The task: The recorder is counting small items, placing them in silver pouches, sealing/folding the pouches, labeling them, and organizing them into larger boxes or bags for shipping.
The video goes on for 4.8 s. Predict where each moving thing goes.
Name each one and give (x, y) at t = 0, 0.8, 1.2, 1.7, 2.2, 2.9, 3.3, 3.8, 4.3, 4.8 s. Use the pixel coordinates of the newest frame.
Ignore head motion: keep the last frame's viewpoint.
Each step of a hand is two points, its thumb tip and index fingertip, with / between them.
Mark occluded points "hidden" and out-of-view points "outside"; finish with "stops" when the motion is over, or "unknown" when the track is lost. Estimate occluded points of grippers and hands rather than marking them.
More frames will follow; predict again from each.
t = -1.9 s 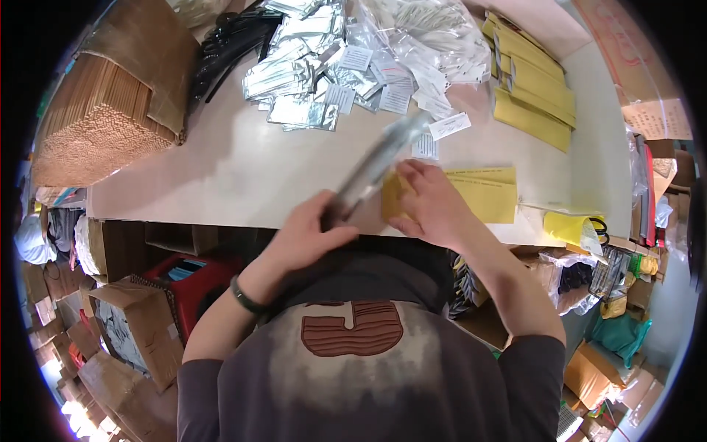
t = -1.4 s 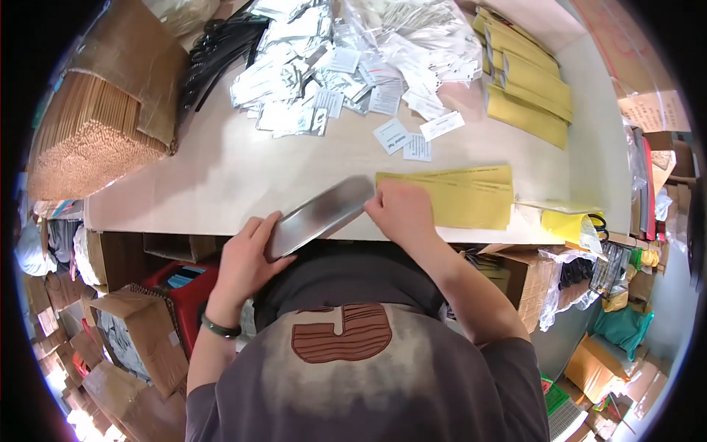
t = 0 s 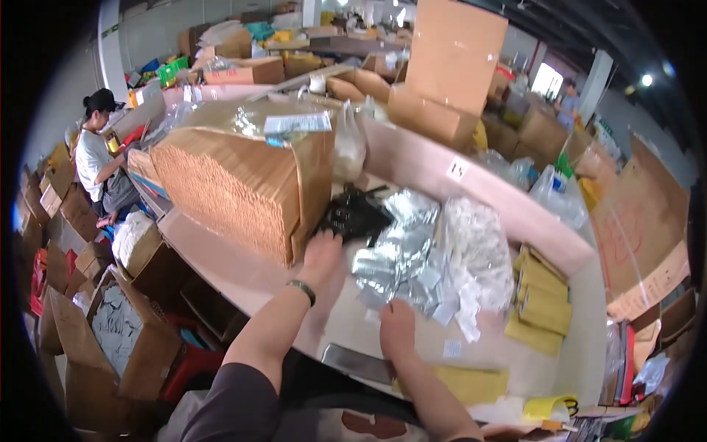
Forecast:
long metal scoop: (359, 364) (359, 364) (359, 364) (359, 364) (359, 364) (359, 364) (359, 364) (359, 364) (386, 332) (340, 328)
yellow paper sleeve: (458, 385) (458, 385) (458, 385) (458, 385) (458, 385) (458, 385) (445, 382) (445, 386) (534, 347) (528, 346)
yellow paper sleeve: hidden hidden hidden hidden hidden hidden (468, 379) (468, 379) (468, 379) (428, 389)
black plastic spoon: hidden (324, 305) (359, 355) (360, 350) (349, 353) (349, 353) (349, 353) hidden hidden hidden
pair of wooden chopsticks: hidden hidden hidden hidden hidden (239, 182) (362, 352) hidden hidden hidden
bunch of sachets with label card: (395, 303) (363, 361) (365, 366) (363, 358) (365, 352) (365, 352) (365, 352) hidden hidden hidden
left hand: (334, 246)/(334, 245) (298, 326)/(305, 310) (338, 361)/(350, 355) (337, 354)/(349, 348) (257, 165)/(254, 161) (219, 235)/(226, 232) (331, 345)/(328, 335) (385, 370)/(385, 349) (359, 379)/(359, 364) (317, 378)/(320, 361)
right hand: (385, 314)/(388, 313) (400, 379)/(407, 359) (381, 388)/(377, 367) (379, 363)/(382, 355) (378, 366)/(378, 363) (393, 385)/(384, 368) (389, 384)/(384, 368) (386, 383)/(394, 368) (445, 384)/(453, 367) (386, 403)/(398, 395)

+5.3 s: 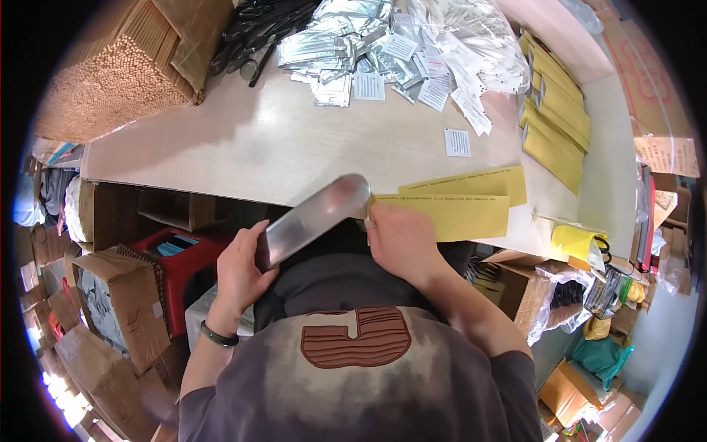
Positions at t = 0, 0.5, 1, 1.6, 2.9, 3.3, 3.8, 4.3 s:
long metal scoop: (314, 219) (334, 199) (322, 184) stops
black plastic spoon: hidden hidden hidden hidden (288, 51) (277, 58) (319, 154) (325, 187)
bunch of sachets with label card: hidden hidden (493, 121) (493, 120) (310, 65) (292, 188) (311, 190) (350, 170)
left hand: (272, 264)/(264, 223) (310, 221)/(326, 175) (259, 188)/(259, 154) (235, 190)/(235, 166) (266, 80)/(260, 70) (270, 81)/(264, 72) (298, 165)/(299, 163) (305, 180)/(299, 178)
right hand: (367, 224)/(380, 227) (434, 135)/(442, 133) (483, 131)/(485, 125) (484, 146)/(487, 141) (361, 98)/(352, 75) (335, 202)/(327, 170) (333, 203)/(319, 185) (374, 195)/(364, 170)

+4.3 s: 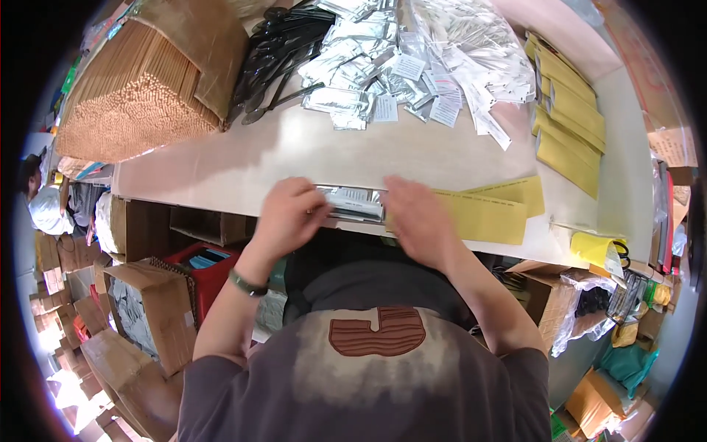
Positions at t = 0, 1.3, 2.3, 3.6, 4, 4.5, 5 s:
long metal scoop: (353, 206) (353, 206) (353, 206) (357, 249) (365, 215) (337, 210) (337, 210)
yellow paper sleeve: (473, 218) (473, 218) (477, 229) (572, 182) stops
yellow paper sleeve: (510, 192) (510, 192) (510, 192) (486, 239) (462, 228) stops
bunch of sachets with label card: hidden hidden hidden hidden hidden (446, 110) (350, 96)
left hand: (329, 204)/(322, 203) (101, 86)/(104, 80) (380, 216)/(369, 169) (311, 275)/(315, 237) (337, 226)/(347, 187) (277, 163)/(276, 145) (281, 118)/(283, 108)
right hand: (393, 216)/(384, 193) (404, 230)/(388, 214) (402, 231)/(405, 209) (407, 237)/(415, 239) (496, 143)/(499, 139) (441, 125)/(444, 121) (358, 122)/(359, 114)

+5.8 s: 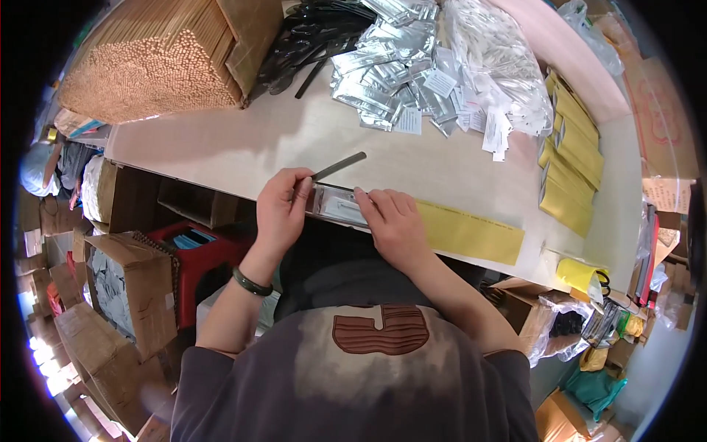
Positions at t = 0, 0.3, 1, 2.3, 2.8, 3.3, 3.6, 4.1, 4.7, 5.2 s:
long metal scoop: (338, 207) (338, 207) (338, 207) (338, 207) (376, 198) (380, 203) stops
yellow paper sleeve: (464, 233) (464, 233) (464, 233) (472, 239) (567, 219) stops
black plastic spoon: (331, 169) (343, 201) (353, 205) hidden hidden hidden hidden hidden hidden hidden
bunch of sachets with label card: (340, 207) (373, 207) (373, 207) hidden hidden hidden hidden hidden hidden hidden
bunch of white label cards: hidden hidden hidden hidden hidden (431, 90) (437, 96) (464, 135) (454, 129) (390, 114)
left hand: (308, 181)/(309, 177) (318, 192)/(313, 194) (170, 18)/(166, 17) (394, 222)/(393, 187) (336, 218)/(326, 185) (383, 130)/(394, 112) (414, 112)/(417, 102) (463, 146)/(464, 123) (459, 122)/(457, 111) (400, 120)/(396, 116)
right hand: (373, 218)/(360, 199) (385, 214)/(385, 189) (391, 239)/(384, 215) (406, 237)/(413, 217) (484, 188)/(493, 180) (478, 125)/(479, 104) (457, 137)/(463, 112) (469, 149)/(468, 123) (477, 131)/(475, 116) (452, 140)/(460, 117)

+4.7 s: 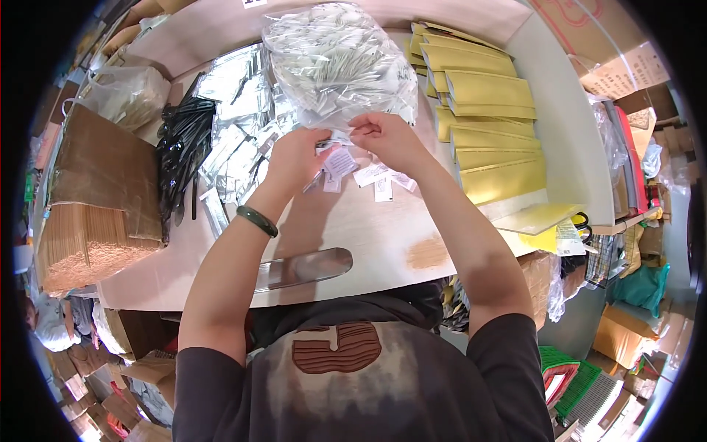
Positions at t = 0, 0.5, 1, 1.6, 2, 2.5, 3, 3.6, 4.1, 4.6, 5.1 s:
bunch of white label cards: (335, 158) (266, 186) (265, 214) (149, 371) hidden hidden hidden hidden hidden hidden hidden
open cardboard box: hidden hidden hidden outside outside outside (165, 420) (108, 409) stops
clear zip bag of white sachets: (339, 66) (339, 66) (339, 66) (339, 66) (339, 66) (339, 66) (339, 66) (339, 66) (337, 67) (327, 52) (331, 54)
few loose white sachets: hidden hidden hidden hidden hidden hidden hidden hidden hidden (366, 149) (382, 138)
left hand: (334, 150)/(329, 138) (273, 190)/(273, 184) (267, 215)/(264, 200) (154, 366)/(155, 368) (158, 423)/(140, 435) (162, 439)/outside (139, 425)/(125, 428) (332, 158)/(330, 142) (353, 147)/(348, 130) (323, 115)/(330, 73) (296, 86)/(321, 71)
right hand: (355, 148)/(348, 133) (340, 168)/(337, 142) (369, 141)/(369, 134) (222, 306)/(197, 279) (238, 288)/(218, 269) (269, 219)/(260, 209) (344, 201)/(341, 189) (370, 182)/(377, 145) (368, 140)/(379, 126) (340, 59)/(348, 65) (371, 160)/(381, 144)

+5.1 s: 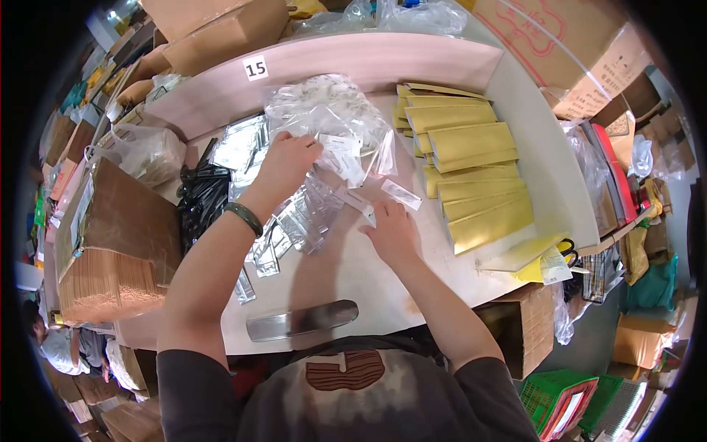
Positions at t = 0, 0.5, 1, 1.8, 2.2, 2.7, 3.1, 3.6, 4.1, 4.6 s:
clear zip bag of white sachets: (328, 127) (314, 104) (309, 145) (326, 173) (323, 158) (321, 120) (324, 130) (336, 137) (330, 73) outside
few loose white sachets: (378, 201) (385, 187) (392, 186) hidden hidden hidden hidden hidden hidden hidden
left hand: (301, 159)/(321, 145) (267, 67)/(266, 68) (278, 167)/(249, 153) (251, 172)/(244, 156) (218, 131)/(207, 131) (220, 78)/(216, 75) (329, 52)/(324, 27) (380, 74)/(386, 67) (180, 71)/(183, 68) outside
right hand: (369, 221)/(377, 206) (395, 200)/(395, 192) (400, 204)/(404, 200) (341, 139)/(346, 128) (403, 84)/(406, 79) (412, 54)/(407, 52) (407, 59)/(408, 61) (432, 65)/(433, 69) outside outside

